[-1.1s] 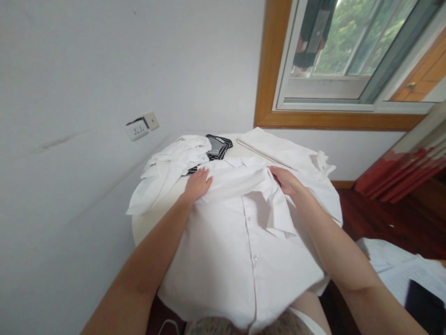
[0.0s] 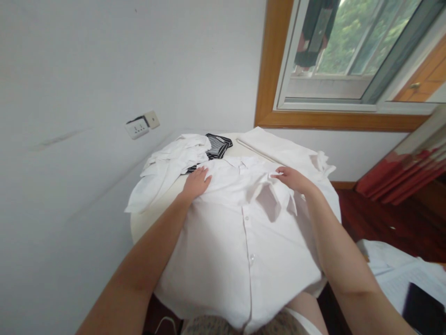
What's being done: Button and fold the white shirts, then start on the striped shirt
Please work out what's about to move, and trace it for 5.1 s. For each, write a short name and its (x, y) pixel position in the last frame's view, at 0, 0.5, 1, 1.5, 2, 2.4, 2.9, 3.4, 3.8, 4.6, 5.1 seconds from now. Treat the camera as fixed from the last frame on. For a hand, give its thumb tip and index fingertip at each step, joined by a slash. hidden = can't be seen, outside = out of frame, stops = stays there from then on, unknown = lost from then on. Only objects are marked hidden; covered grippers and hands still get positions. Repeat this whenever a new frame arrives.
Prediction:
left hand: (209, 177)/(207, 170) (210, 177)/(207, 170) (210, 177)/(207, 169) (219, 175)/(220, 166) unknown
right hand: (271, 175)/(273, 178) (284, 196)/(288, 194) (294, 188)/(296, 188) (279, 180)/(280, 180) (242, 193)/(248, 182) (266, 201)/(270, 189) (292, 176)/(291, 173) (289, 173)/(290, 170) (269, 184)/(274, 182) (261, 182)/(265, 184) (261, 181)/(263, 184)

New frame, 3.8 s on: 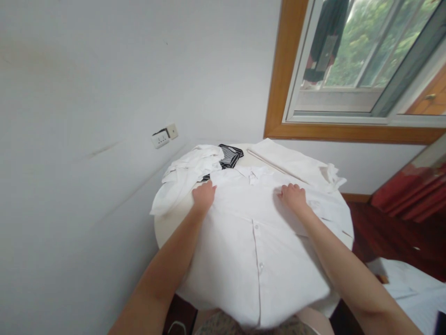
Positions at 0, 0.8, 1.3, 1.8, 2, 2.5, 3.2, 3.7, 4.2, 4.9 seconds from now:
left hand: (215, 187)/(210, 187) (214, 178)/(207, 184) (214, 173)/(209, 180) (207, 169)/(203, 169) (214, 180)/(203, 188) (204, 186)/(200, 189) (219, 189)/(214, 184) stops
right hand: (280, 193)/(285, 192) (273, 191)/(276, 194) (273, 191)/(274, 194) (269, 193)/(271, 193) (269, 193)/(271, 193) (269, 192)/(270, 192) (269, 193)/(272, 193) (286, 195)/(286, 196) (285, 203)/(289, 206) (293, 207)/(297, 205)

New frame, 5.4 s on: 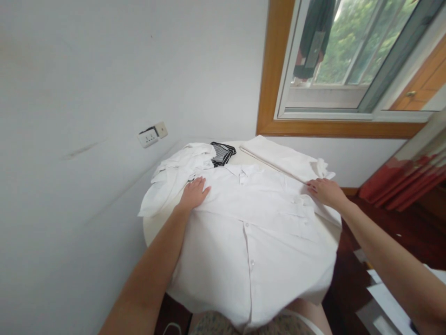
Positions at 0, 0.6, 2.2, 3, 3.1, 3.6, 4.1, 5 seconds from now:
left hand: (208, 188)/(206, 180) (242, 206)/(243, 192) (230, 187)/(234, 185) (244, 205)/(248, 200) (243, 205)/(244, 205) (217, 186)/(212, 196) (221, 200)/(211, 202) (222, 207)/(217, 209)
right hand: (309, 188)/(309, 186) (303, 170)/(306, 169) unknown

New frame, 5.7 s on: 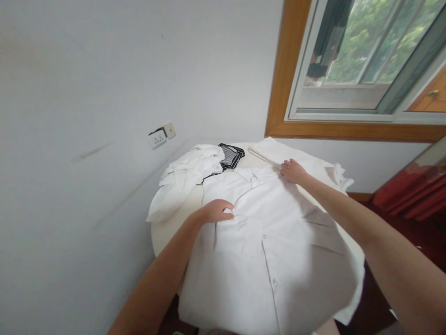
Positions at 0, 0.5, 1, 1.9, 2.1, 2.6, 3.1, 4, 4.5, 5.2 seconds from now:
left hand: (232, 217)/(232, 215) (236, 215)/(231, 217) (239, 213)/(232, 213) (234, 199)/(232, 200) (222, 190)/(224, 185) (222, 194)/(217, 186) stops
right hand: (285, 173)/(285, 175) (286, 190)/(286, 184) (297, 186)/(300, 188) (301, 187)/(303, 190) (300, 186)/(303, 190) (300, 185)/(302, 186) (300, 187)/(309, 190) (301, 194)/(307, 198) (304, 188)/(308, 191) (297, 182)/(295, 181)

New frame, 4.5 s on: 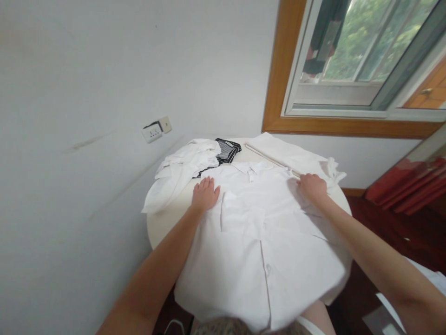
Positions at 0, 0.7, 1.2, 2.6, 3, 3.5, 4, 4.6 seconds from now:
left hand: (218, 187)/(213, 179) (218, 187)/(213, 179) (227, 187)/(231, 179) (184, 222)/(190, 216) (183, 240)/(190, 237) (184, 251)/(202, 245) (196, 261)/(208, 248) (203, 266)/(207, 259)
right hand: (297, 181)/(301, 183) (290, 175)/(289, 174) (277, 182)/(280, 174) (277, 181)/(279, 174) (278, 182)/(278, 175) (279, 195)/(272, 188) (281, 216)/(272, 213) (284, 216)/(276, 212)

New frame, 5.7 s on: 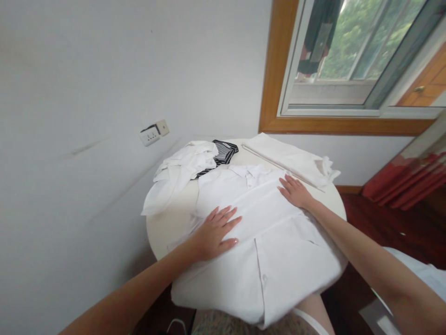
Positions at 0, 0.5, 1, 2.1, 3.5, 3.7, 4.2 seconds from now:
left hand: (235, 243)/(242, 220) (232, 182)/(233, 175) (231, 183)/(226, 174) (229, 182)/(225, 173) (217, 203)/(217, 202) (220, 207)/(222, 200) (224, 194)/(225, 193)
right hand: (281, 189)/(280, 180) (262, 182)/(264, 175) (264, 184)/(266, 175) (263, 178)/(269, 170) (284, 196)/(276, 191) (282, 201)/(275, 194) (278, 193)/(275, 197)

